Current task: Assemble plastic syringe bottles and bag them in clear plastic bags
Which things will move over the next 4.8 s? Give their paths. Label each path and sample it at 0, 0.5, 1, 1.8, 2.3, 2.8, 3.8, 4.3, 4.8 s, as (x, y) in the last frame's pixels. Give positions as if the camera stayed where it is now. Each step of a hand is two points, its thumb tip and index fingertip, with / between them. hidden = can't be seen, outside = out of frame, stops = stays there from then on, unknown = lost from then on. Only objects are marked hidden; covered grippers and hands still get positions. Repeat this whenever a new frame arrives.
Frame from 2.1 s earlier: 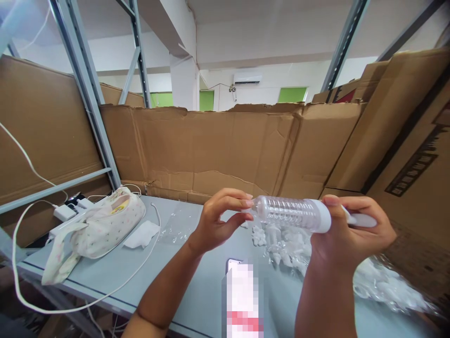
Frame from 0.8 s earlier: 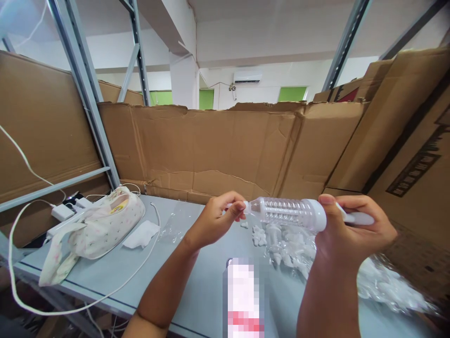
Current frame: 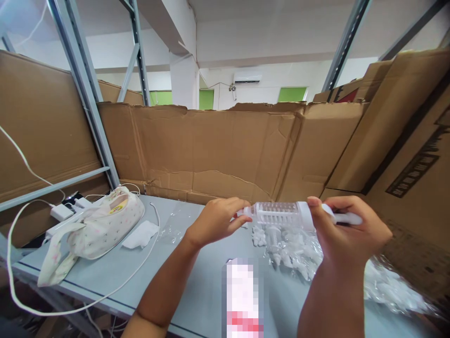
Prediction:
clear plastic syringe bottle with white plunger: (289, 215) (279, 217) (278, 210) (291, 226) (282, 229) (278, 215) (287, 218) (282, 220) (271, 208)
white nozzle tip: (245, 212) (243, 216) (245, 207) (258, 232) (245, 235) (249, 219) (258, 221) (256, 228) (245, 209)
left hand: (250, 217)/(250, 213) (249, 226)/(257, 220) (244, 213)/(246, 210) (266, 242)/(260, 240) (255, 252)/(254, 251) (253, 227)/(248, 226) (262, 230)/(254, 225) (264, 239)/(263, 234) (245, 214)/(243, 212)
right hand: (307, 199)/(320, 213) (288, 204)/(301, 217) (291, 194)/(303, 210) (301, 210)/(318, 218) (289, 209)/(306, 223) (294, 192)/(303, 207) (302, 198)/(314, 211) (288, 202)/(295, 208) (285, 191)/(288, 202)

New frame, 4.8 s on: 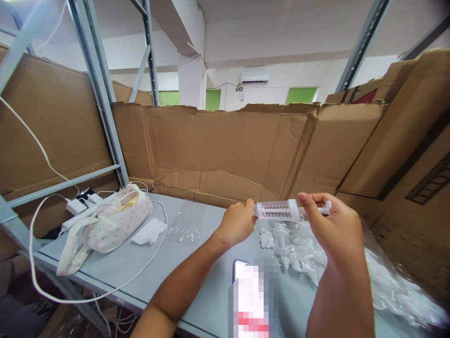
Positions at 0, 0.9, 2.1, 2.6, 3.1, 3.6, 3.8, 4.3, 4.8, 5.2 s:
clear plastic syringe bottle with white plunger: (283, 210) (290, 215) (223, 249) (224, 248) (221, 251) (233, 238) (236, 234) (234, 222) (216, 218) (229, 207)
clear plastic bag: (186, 223) (189, 231) (203, 272) (200, 265) (198, 259) (205, 236) (208, 223) (216, 206) (214, 199) (220, 196)
left hand: (254, 215)/(253, 213) (186, 251)/(191, 245) (208, 328)/(213, 335) unknown
right hand: (299, 193)/(302, 204) (307, 199)/(310, 205) (225, 227)/(225, 228) (225, 226)/(224, 226) (221, 229)/(222, 229) (249, 224)/(244, 217) (255, 227)/(246, 223) (247, 230)/(239, 217) (249, 247)/(224, 221) (243, 232)/(224, 222)

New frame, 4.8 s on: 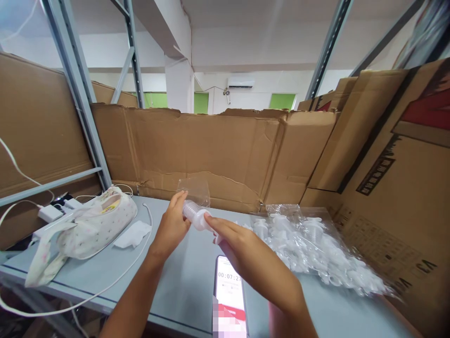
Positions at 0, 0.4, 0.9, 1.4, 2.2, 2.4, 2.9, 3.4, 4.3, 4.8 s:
clear plastic syringe bottle with white plunger: (195, 215) (209, 205) (216, 213) (211, 218) (210, 227) (205, 239) (221, 245) (226, 249) (221, 258) (223, 262)
clear plastic bag: (195, 198) (199, 195) (214, 215) (210, 222) (207, 234) (199, 245) (213, 255) (231, 261) (223, 266) (225, 266)
left hand: (187, 215)/(190, 193) (197, 223)/(210, 198) (215, 220)/(220, 198) (204, 228)/(208, 208) (205, 206)/(205, 208) (207, 198)/(205, 201) (217, 209)/(212, 212) (216, 224)/(211, 223) (218, 215)/(216, 223) (219, 236)/(223, 221)
right hand: (223, 239)/(200, 217) (220, 227)/(204, 219) (229, 216)/(216, 209) (227, 213)/(225, 212) (221, 218)/(212, 216) (241, 204)/(217, 210) (233, 206)/(233, 209) (227, 210)/(227, 213) (226, 212)/(230, 221) (229, 209)/(231, 218)

